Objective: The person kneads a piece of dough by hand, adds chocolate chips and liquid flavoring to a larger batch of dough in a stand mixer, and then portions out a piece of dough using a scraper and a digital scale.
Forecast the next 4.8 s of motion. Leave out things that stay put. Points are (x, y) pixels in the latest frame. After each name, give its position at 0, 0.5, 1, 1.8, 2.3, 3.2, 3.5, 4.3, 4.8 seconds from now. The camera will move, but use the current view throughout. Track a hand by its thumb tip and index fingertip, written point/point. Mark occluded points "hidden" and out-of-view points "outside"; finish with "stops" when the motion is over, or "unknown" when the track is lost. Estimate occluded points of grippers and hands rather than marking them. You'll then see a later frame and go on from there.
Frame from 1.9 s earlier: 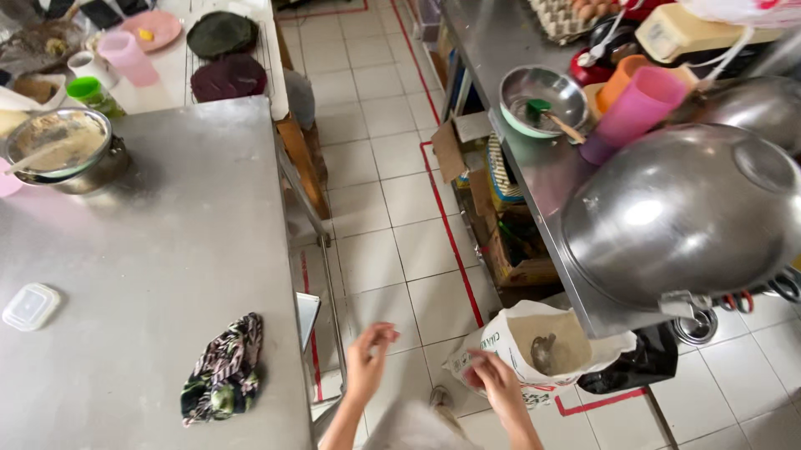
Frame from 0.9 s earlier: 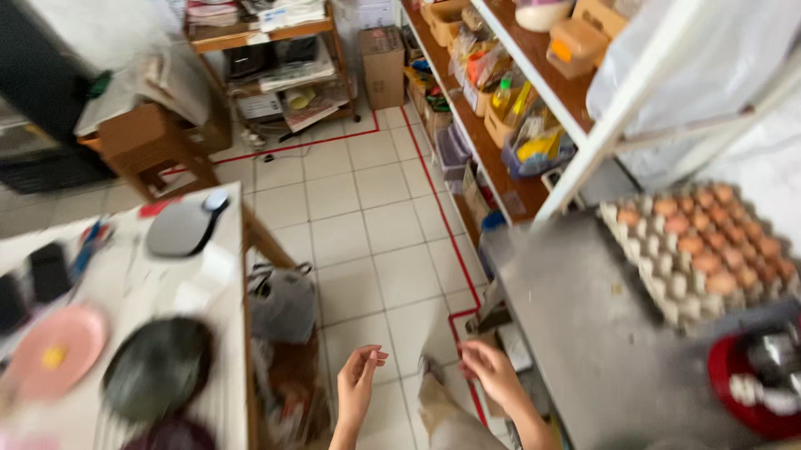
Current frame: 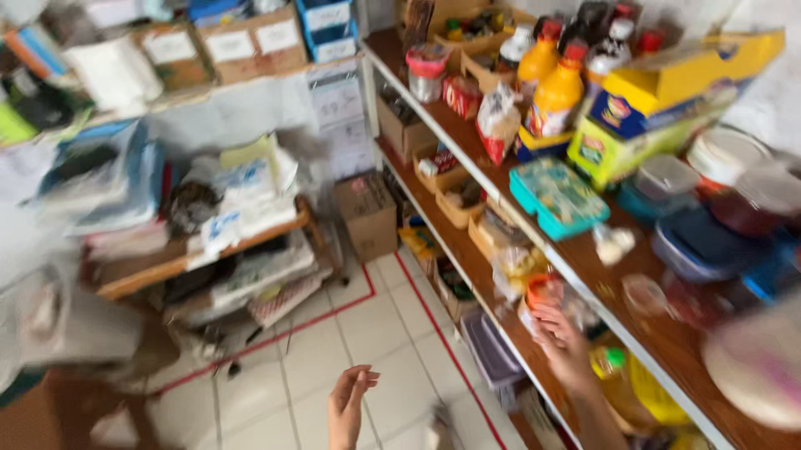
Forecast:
orange flavoring bottle: (538, 60) (538, 60) (547, 68) (473, 114) outside hidden hidden hidden hidden
red bottle cap: (549, 27) (549, 27) (568, 27) (507, 46) outside hidden hidden hidden hidden
left hand: (359, 374)/(367, 369) (417, 218)/(425, 221) (422, 183)/(430, 192) (454, 125)/(493, 110) outside unknown
right hand: (534, 321)/(534, 305) (519, 79)/(564, 61) (531, 68)/(577, 46) (472, 84)/(541, 58) outside unknown

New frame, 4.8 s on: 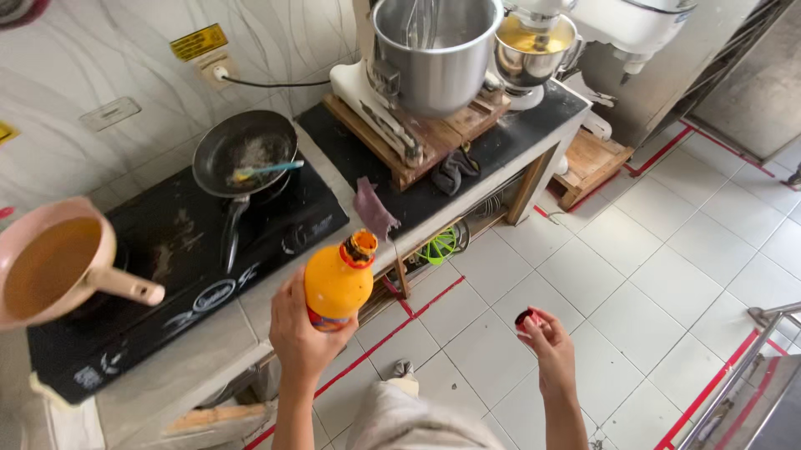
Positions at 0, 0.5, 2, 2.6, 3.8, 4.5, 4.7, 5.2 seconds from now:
orange flavoring bottle: (337, 283) (356, 49) (389, 11) (386, 9) (436, 61) (443, 103) (431, 136) (342, 240)
red bottle cap: (528, 321) (538, 86) (540, 19) (540, 17) outside (448, 13) (421, 54) (321, 235)
left hand: (350, 302)/(302, 264) (367, 69)/(363, 10) (386, 23)/outside (385, 21)/outside (446, 51)/(412, 63) (465, 113)/(429, 95) (448, 142)/(410, 121) (362, 224)/(325, 252)
right hand: (529, 316)/(529, 304) (543, 100)/(546, 86) (541, 33)/(539, 20) (541, 32)/(539, 18) (521, 5)/outside (463, 26)/(439, 18) (430, 59)/(415, 63) (423, 72)/(420, 114)

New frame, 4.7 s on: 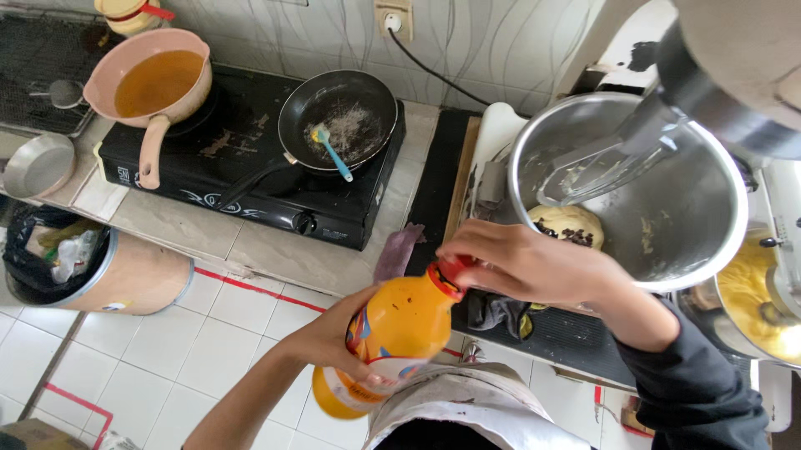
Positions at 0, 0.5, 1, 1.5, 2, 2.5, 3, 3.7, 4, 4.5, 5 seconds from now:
orange flavoring bottle: (388, 340) (315, 275) (333, 267) (420, 185) (447, 177) stops
red bottle cap: (456, 265) (299, 258) (318, 258) (403, 166) (435, 159) stops
left hand: (381, 376)/(411, 288) (349, 279)/(294, 271) (362, 273)/(305, 267) (442, 198)/(393, 183) (434, 213)/(407, 200) (431, 219)/(434, 225) (428, 231)/(432, 218) (479, 197)/(472, 174) (474, 205)/(455, 179) (637, 290)/(527, 226) (628, 293)/(532, 234)
right hand: (463, 278)/(451, 259) (487, 253)/(451, 279) (760, 278)/(724, 267) outside outside (764, 64)/(759, 48) (757, 66)/(761, 51) outside outside outside outside

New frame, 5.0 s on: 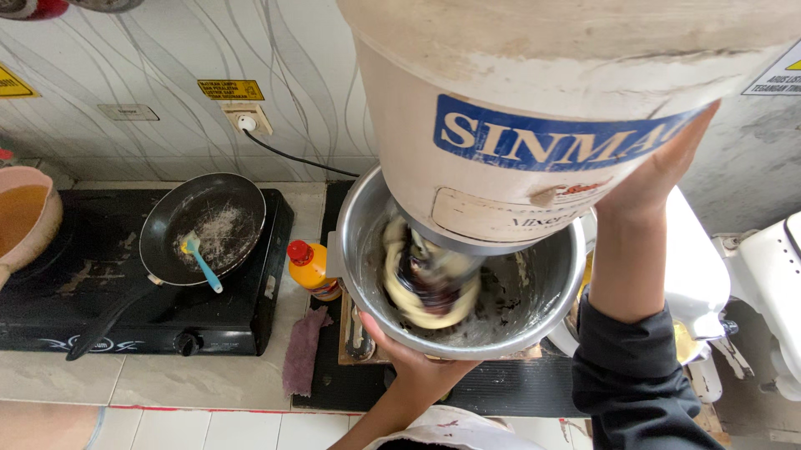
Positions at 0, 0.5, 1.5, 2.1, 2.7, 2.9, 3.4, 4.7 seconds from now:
left hand: (484, 354)/(374, 324) (498, 349)/(383, 341) (491, 350)/(372, 334) (489, 351)/(368, 337) (490, 350)/(372, 338) (489, 345)/(369, 338) (486, 338)/(364, 340) (489, 347)/(372, 338)
right hand: (706, 100)/(669, 62) (703, 113)/(720, 56) (729, 104)/(733, 48) (745, 112)/(724, 51) (750, 107)/(724, 48) (749, 109)/(730, 48) (749, 116)/(720, 54) (800, 53)/outside

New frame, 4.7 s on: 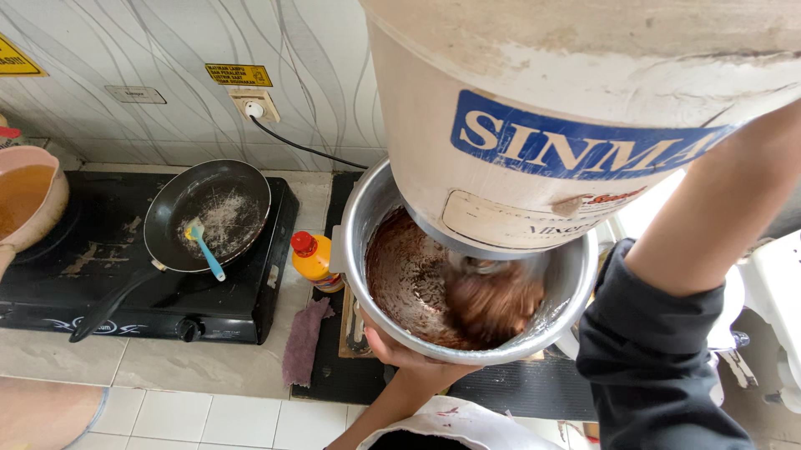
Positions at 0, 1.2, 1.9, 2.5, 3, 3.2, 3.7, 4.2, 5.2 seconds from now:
left hand: (491, 349)/(372, 336) (496, 352)/(377, 334) (496, 360)/(366, 343) outside outside outside outside outside unknown
right hand: outside (768, 98)/(782, 30) (759, 237)/outside outside outside outside outside outside unknown

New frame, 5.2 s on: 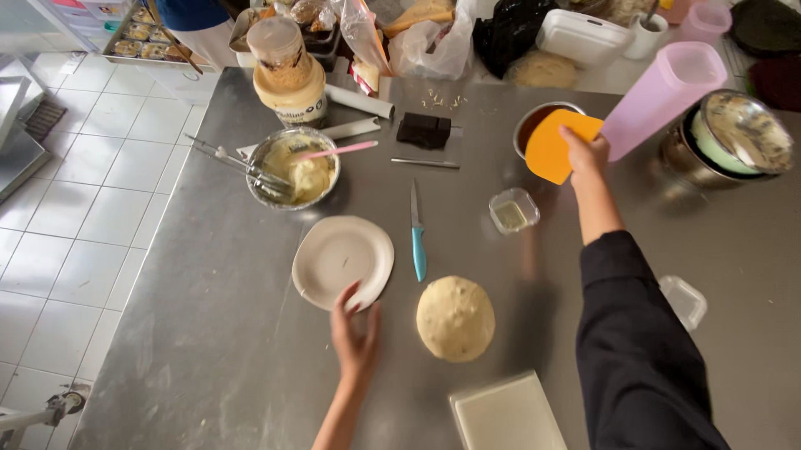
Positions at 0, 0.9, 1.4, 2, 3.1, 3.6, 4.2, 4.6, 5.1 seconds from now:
small steel bowl: (546, 132) (524, 136) (524, 136) (524, 136) hidden hidden hidden hidden hidden
orange dough scraper: (559, 144) (537, 137) (537, 137) (537, 137) hidden hidden hidden hidden hidden
left hand: (375, 304)/(354, 282) (439, 309)/(429, 288) (440, 314)/(420, 290) (375, 331)/(358, 310) outside outside outside outside outside
right hand: (564, 126)/(574, 124) (457, 305)/(458, 276) (454, 310)/(450, 282) (489, 370)/(488, 349) outside outside outside outside outside

